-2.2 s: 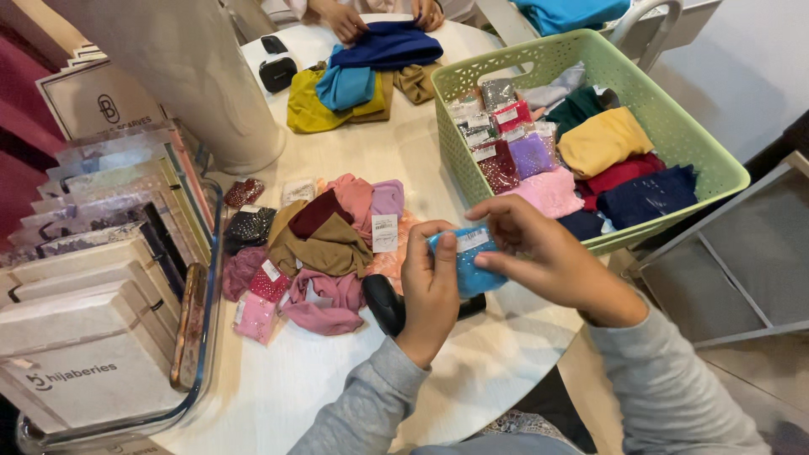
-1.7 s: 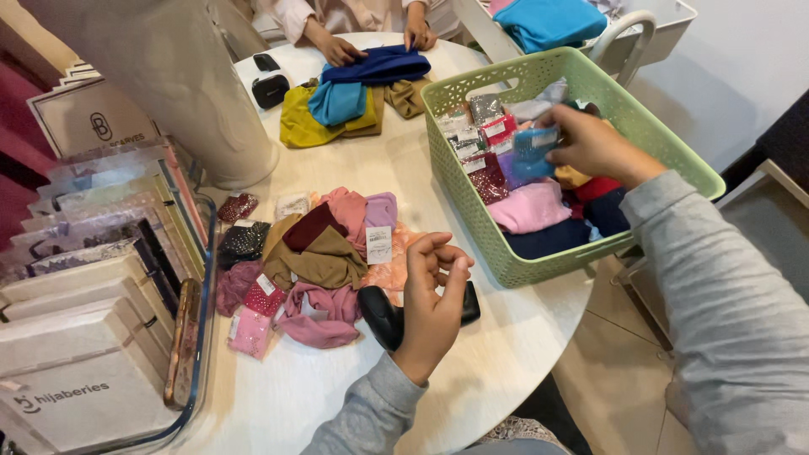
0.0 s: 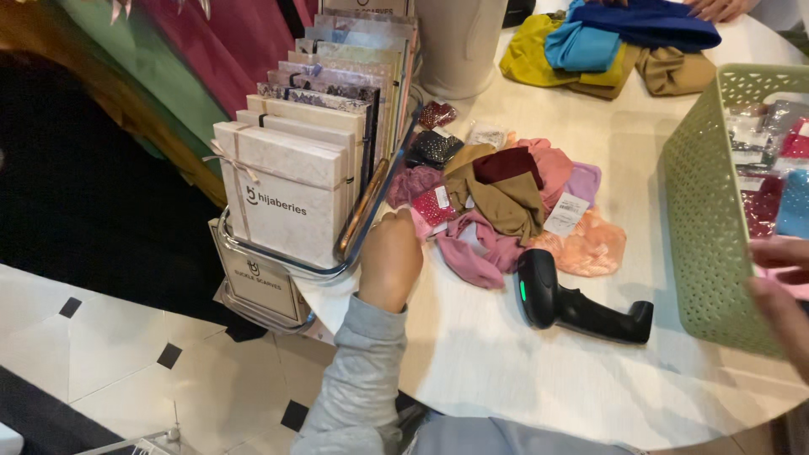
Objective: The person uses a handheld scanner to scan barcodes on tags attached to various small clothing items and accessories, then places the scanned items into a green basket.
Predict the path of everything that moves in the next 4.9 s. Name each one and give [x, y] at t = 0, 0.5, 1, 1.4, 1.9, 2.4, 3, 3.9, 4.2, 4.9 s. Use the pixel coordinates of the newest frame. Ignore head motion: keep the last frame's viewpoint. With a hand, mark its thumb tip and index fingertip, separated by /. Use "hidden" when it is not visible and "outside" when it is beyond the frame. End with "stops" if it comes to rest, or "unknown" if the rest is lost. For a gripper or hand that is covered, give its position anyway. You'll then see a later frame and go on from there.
pink rhinestone item in clear packet: hidden [478, 226] [580, 225] [582, 235] [599, 237] [608, 246] [613, 243] [598, 251] [579, 253] [514, 190]
left hand: [414, 241]/[405, 227] [472, 246]/[473, 203] [561, 195]/[560, 211] [548, 211]/[559, 226] [583, 244]/[587, 224] [571, 250]/[575, 244] [578, 248]/[583, 236] [571, 244]/[566, 227] [547, 210]/[542, 199] [498, 179]/[502, 181]
right hand: [746, 281]/[753, 247] [529, 258]/[531, 224] [595, 201]/[574, 203] [617, 212]/[587, 227] [610, 219]/[593, 225] [599, 226]/[591, 235] [614, 222]/[605, 235] [611, 225]/[592, 236] [585, 230]/[586, 242] [565, 361]/[562, 287]

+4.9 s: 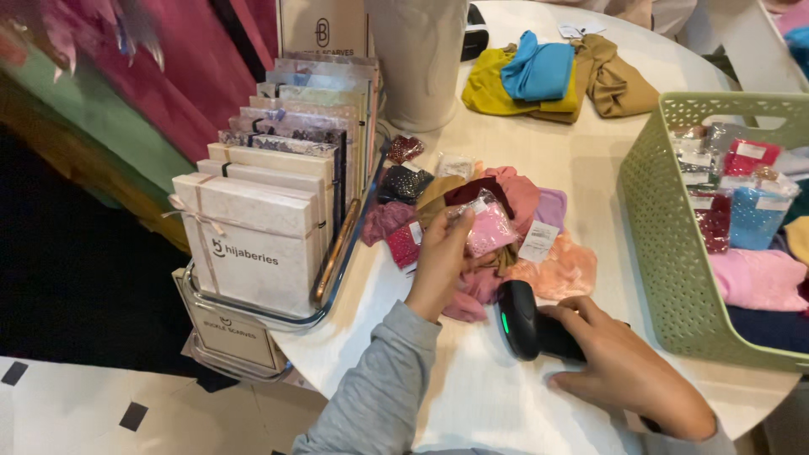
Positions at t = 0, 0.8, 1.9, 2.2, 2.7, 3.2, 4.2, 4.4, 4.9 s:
pink rhinestone item in clear packet: [488, 226] [500, 227] [498, 230] [497, 228] [489, 223] [487, 221] [537, 290] [542, 296] [587, 280]
black handheld barcode scanner: [538, 329] [577, 286] [574, 284] [574, 285] [549, 305] [532, 315] [549, 329] stops
left hand: [471, 211]/[474, 213] [502, 244]/[498, 207] [503, 247]/[500, 212] [503, 245]/[498, 210] [490, 241]/[482, 206] [489, 239]/[480, 205] [527, 255]/[535, 270] [525, 254]/[534, 278] [516, 263]/[510, 241]
right hand: [553, 388]/[542, 313] [566, 317]/[577, 312] [560, 316]/[573, 312] [561, 318]/[574, 314] [550, 343]/[558, 302] [529, 348]/[533, 299] [544, 253]/[542, 273] [547, 254]/[537, 280] [591, 286]/[594, 266]

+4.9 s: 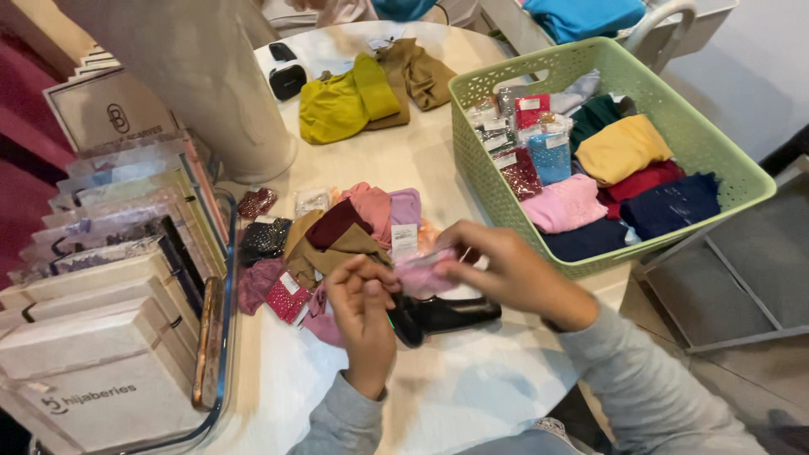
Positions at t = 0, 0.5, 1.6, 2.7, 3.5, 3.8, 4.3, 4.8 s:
pink rhinestone item in clear packet: [426, 273] [559, 155] [555, 164] stops
red rhinestone item in clear packet: [287, 297] [287, 297] [287, 297] [283, 280] [415, 288] [417, 295] stops
left hand: [371, 281]/[362, 261] [369, 276]/[362, 260] [357, 257]/[345, 240] [287, 294]/[273, 272] [393, 265]/[403, 273] [383, 270]/[403, 278] [383, 273]/[404, 282] [378, 273]/[403, 287]
right hand: [438, 273]/[435, 255] [580, 154]/[579, 147] unknown

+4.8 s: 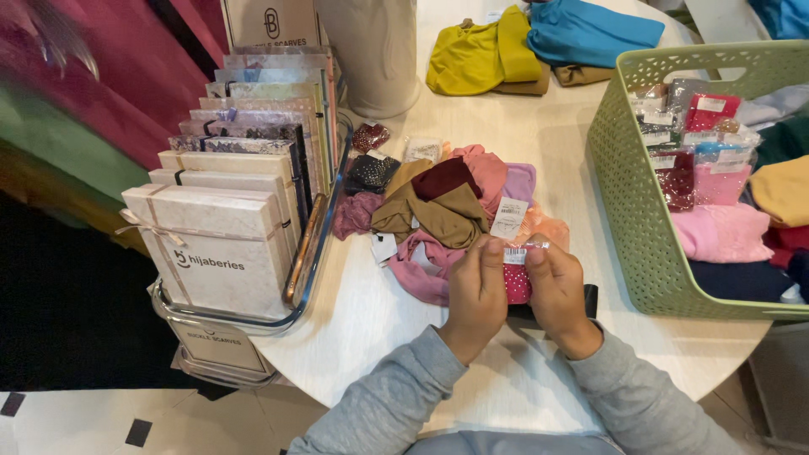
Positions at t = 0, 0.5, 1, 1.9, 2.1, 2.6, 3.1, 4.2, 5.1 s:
red rhinestone item in clear packet: [516, 277] [517, 271] [416, 196] [437, 199] [439, 200] [440, 203] [441, 203] [431, 199] [395, 187]
black handheld barcode scanner: [522, 315] [522, 315] [509, 294] [530, 257] [532, 255] [538, 252] [539, 252] [538, 257] [523, 264]
left hand: [488, 238]/[505, 260] [514, 250]/[521, 249] [436, 198]/[408, 183] [454, 214]/[438, 186] [455, 215]/[440, 188] [457, 216]/[443, 190] [457, 217]/[444, 190] [444, 212]/[432, 187] [408, 199]/[394, 175]
right hand: [541, 243]/[527, 273] [546, 231]/[525, 263] [521, 336]/[516, 280] [526, 290]/[535, 294] [525, 287]/[536, 307] [529, 283]/[538, 308] [529, 283]/[537, 308] [529, 289]/[537, 313] [521, 300]/[531, 291]

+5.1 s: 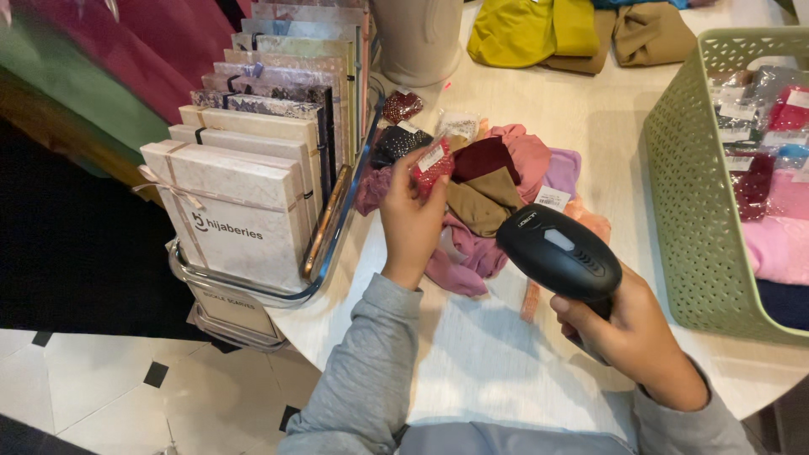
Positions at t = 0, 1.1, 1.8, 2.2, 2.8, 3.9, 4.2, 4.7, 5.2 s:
red rhinestone item in clear packet: [432, 166] [491, 193] [461, 177] [474, 185] [520, 218] [561, 290] [566, 289] [585, 281] outside
black handheld barcode scanner: [564, 263] [585, 256] [536, 276] [536, 288] [660, 307] stops
left hand: [443, 179]/[430, 151] [498, 208]/[493, 176] [472, 192]/[455, 161] [488, 201]/[469, 165] [535, 227]/[512, 195] [551, 261]/[551, 279] [550, 258]/[550, 282] [543, 259]/[550, 257] outside
right hand: [556, 301]/[567, 292] [574, 291]/[572, 312] [535, 320]/[542, 273] [541, 325]/[541, 271] [570, 244]/[568, 221] [592, 255]/[564, 282] [587, 252]/[566, 276] [582, 284]/[587, 275] outside

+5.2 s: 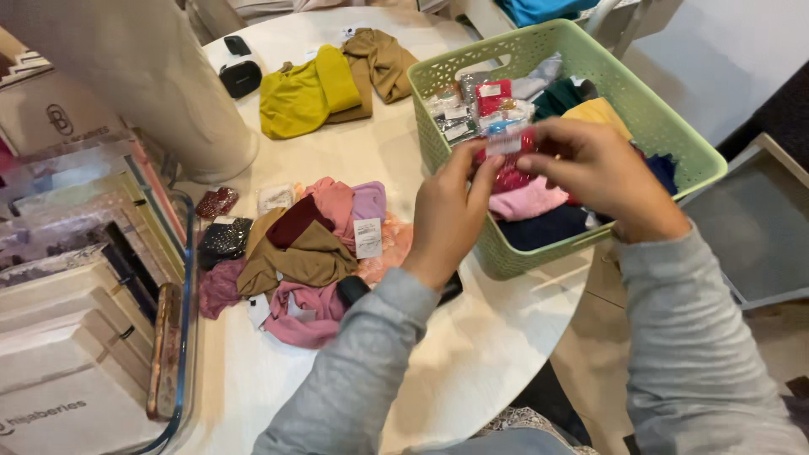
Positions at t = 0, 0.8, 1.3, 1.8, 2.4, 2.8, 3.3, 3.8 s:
red rhinestone item in clear packet: [508, 159] [527, 149] [519, 154] [511, 160] stops
black handheld barcode scanner: [358, 292] [358, 292] [358, 292] [358, 292] [370, 323] [404, 292] [368, 313] [368, 313]
dusty pink fabric piece with tag: [303, 313] [303, 313] [303, 313] [303, 313] [314, 316] [309, 309] [330, 273] [317, 284]
left hand: [498, 162]/[487, 157] [519, 174]/[517, 170] [536, 159]/[532, 137] [214, 224]/[195, 219] [278, 302]/[277, 284] [262, 283]/[259, 279] [292, 251]/[289, 235] [276, 258]/[300, 248]
right hand: [520, 166]/[520, 151] [531, 167]/[524, 131] [540, 164]/[525, 141] [488, 166]/[488, 158] [420, 336]/[397, 297] [437, 313]/[422, 271] [334, 308]/[329, 246] [334, 239]/[319, 231]

